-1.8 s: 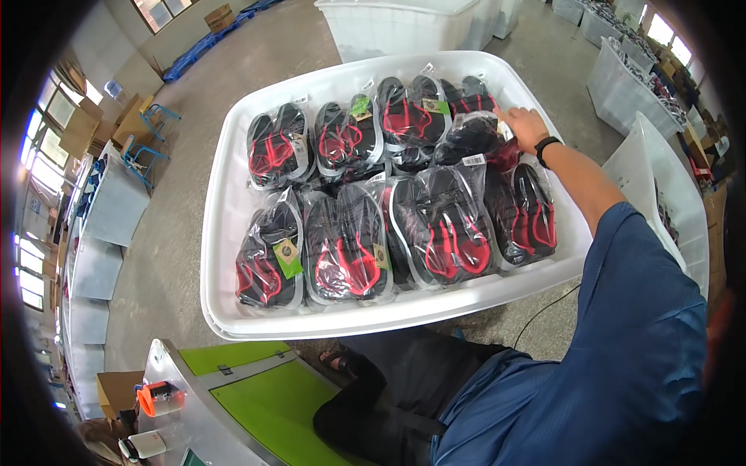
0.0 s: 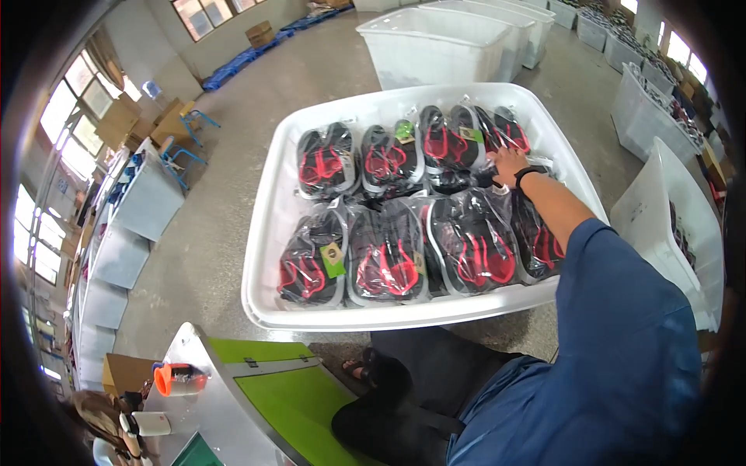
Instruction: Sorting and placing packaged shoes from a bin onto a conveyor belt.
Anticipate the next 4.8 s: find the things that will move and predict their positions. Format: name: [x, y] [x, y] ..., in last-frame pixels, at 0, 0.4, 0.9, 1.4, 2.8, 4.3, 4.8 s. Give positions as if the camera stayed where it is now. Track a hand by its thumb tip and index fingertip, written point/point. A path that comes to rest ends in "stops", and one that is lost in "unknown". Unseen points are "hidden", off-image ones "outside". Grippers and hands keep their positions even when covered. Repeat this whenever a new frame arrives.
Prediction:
bagged black and red shoes: hidden outside outside outside outside [335, 414] [345, 186]
left hand: outside outside outside outside outside [314, 446]/[321, 419] outside
right hand: [499, 177]/[491, 157] [404, 255]/[381, 223] [377, 322]/[349, 298] [375, 321]/[349, 298] [366, 335]/[344, 310] [337, 363]/[333, 373] [397, 172]/[369, 130]

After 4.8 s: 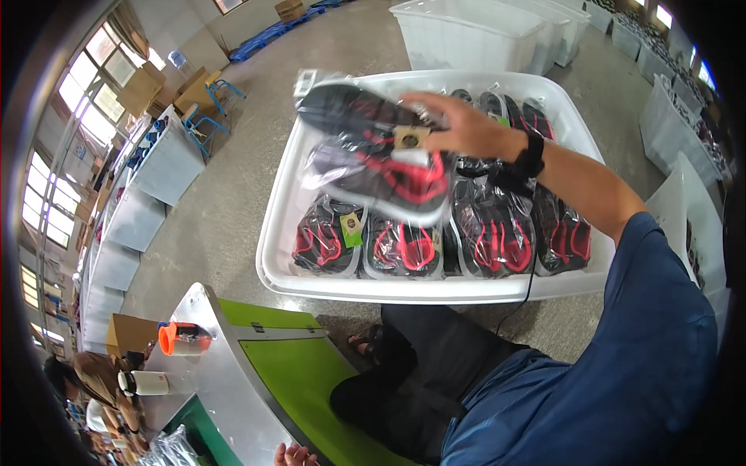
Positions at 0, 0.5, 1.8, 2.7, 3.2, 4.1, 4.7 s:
bagged black and red shoes: [375, 151] [437, 156] [445, 165] [449, 159] stops
bagged black and red shoes: [177, 449] [177, 449] [177, 449] [177, 449] [177, 449] [228, 457] [268, 447]
left hand: [290, 456]/[284, 444] [293, 458]/[288, 449] [290, 459]/[284, 452] outside/[273, 458] [233, 463]/[224, 458] outside outside/[251, 458]
right hand: [426, 145]/[402, 103] [476, 167]/[456, 138] [477, 158]/[468, 138] [397, 220]/[379, 203] [372, 314]/[346, 287] [369, 310]/[351, 286] [344, 337]/[328, 318]

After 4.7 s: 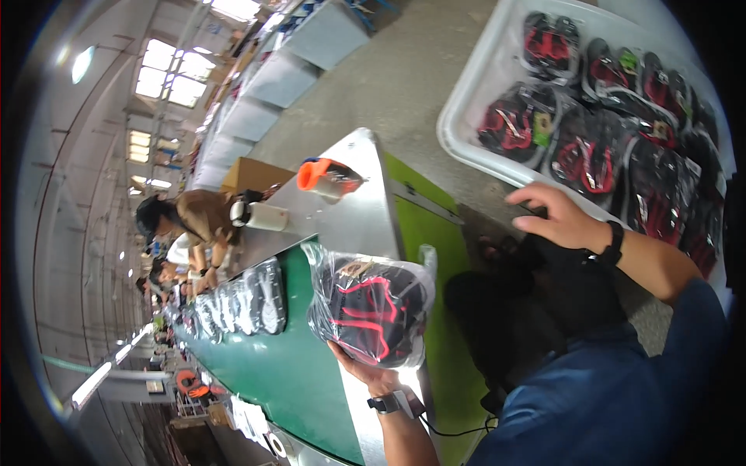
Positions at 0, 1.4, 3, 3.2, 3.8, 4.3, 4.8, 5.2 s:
bagged black and red shoes: [371, 309] [558, 77] stops
bagged black and red shoes: [268, 296] [268, 296] [268, 296] [268, 296] [268, 296] [284, 289] [303, 305] [311, 291]
left hand: [329, 345]/[347, 315] [372, 327]/[376, 313] [380, 315]/[380, 307] [380, 314]/[382, 307] [311, 311]/[317, 301] [313, 298]/[286, 306] [313, 343]/[338, 321] [307, 319]/[322, 307]
right hand: [518, 225]/[509, 200] [594, 92]/[565, 61] [536, 206]/[519, 183] [533, 239]/[518, 213] [548, 204]/[541, 193] stops

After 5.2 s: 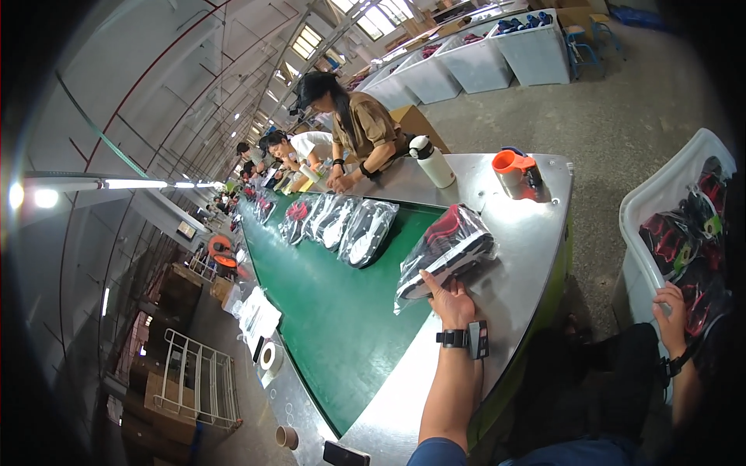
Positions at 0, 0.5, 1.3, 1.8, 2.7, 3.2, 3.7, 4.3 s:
bagged black and red shoes: [446, 253] [452, 261] [614, 384] [646, 381] hidden hidden hidden hidden
bagged black and red shoes: [368, 232] [368, 232] [368, 232] [368, 232] [368, 232] [368, 232] [368, 232] [398, 235]
left hand: [422, 274]/[433, 274] [414, 286]/[429, 262] [583, 331]/[594, 337] [577, 327]/[591, 340] [577, 315]/[586, 321] [574, 324]/[584, 324] [438, 275]/[447, 273] [403, 253]/[379, 244]
right hand: [659, 310]/[661, 304] [655, 307]/[657, 300] [645, 358]/[650, 333] [684, 376]/[680, 345] unknown

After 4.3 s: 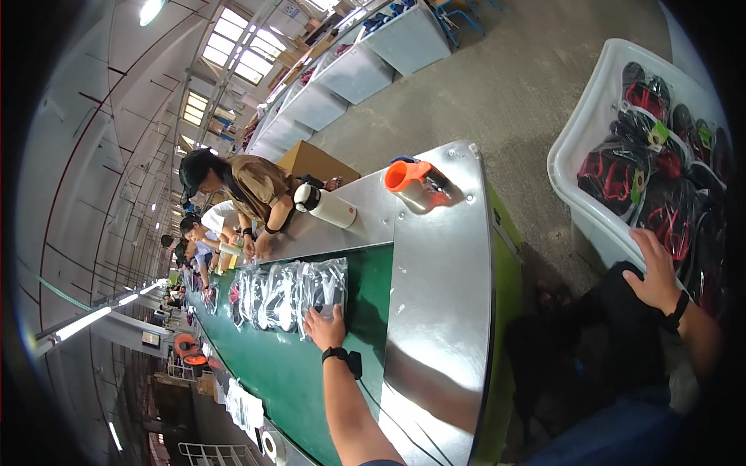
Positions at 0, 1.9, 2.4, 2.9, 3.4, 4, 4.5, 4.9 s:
bagged black and red shoes: [323, 296] [638, 367] [681, 300] hidden hidden hidden hidden hidden
bagged black and red shoes: [283, 296] [283, 296] [283, 296] [283, 296] [283, 296] [283, 296] [305, 298] [312, 293]
left hand: [338, 309]/[312, 308] [556, 375]/[571, 366] [530, 321]/[549, 297] [522, 310]/[541, 300] [527, 318]/[538, 305] [394, 357]/[413, 345] [323, 302]/[326, 302] [323, 294]/[305, 296]
right hand: [633, 276]/[637, 233] [632, 339]/[610, 297] [700, 234]/[689, 240] unknown

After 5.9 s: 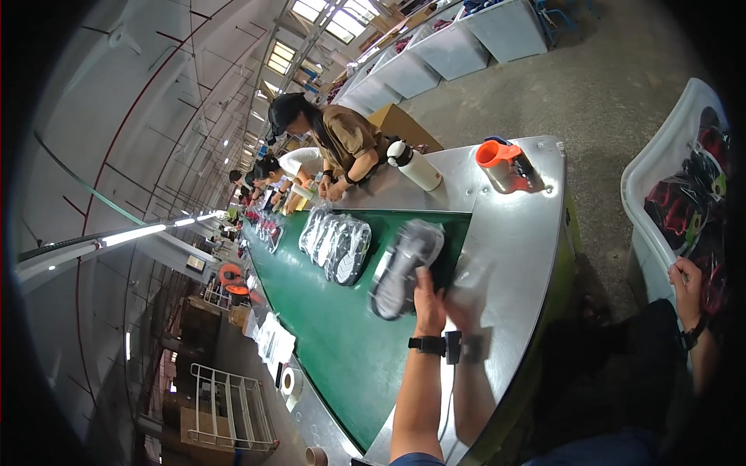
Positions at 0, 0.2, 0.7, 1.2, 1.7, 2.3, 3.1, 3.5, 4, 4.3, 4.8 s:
bagged black and red shoes: [407, 268] [415, 272] [419, 281] [525, 340] [643, 387] hidden hidden hidden hidden hidden hidden
left hand: [418, 270]/[422, 268] [392, 283]/[417, 270] [386, 306]/[395, 287] [464, 331]/[496, 310] [566, 347]/[595, 334] [495, 337]/[519, 321] [491, 339]/[510, 323] [497, 337]/[517, 321] [506, 335]/[525, 320] stops
right hand: [674, 269]/[676, 277] [674, 267]/[676, 277] [668, 272]/[671, 272] [653, 279]/[650, 275] [656, 333]/[652, 313] unknown

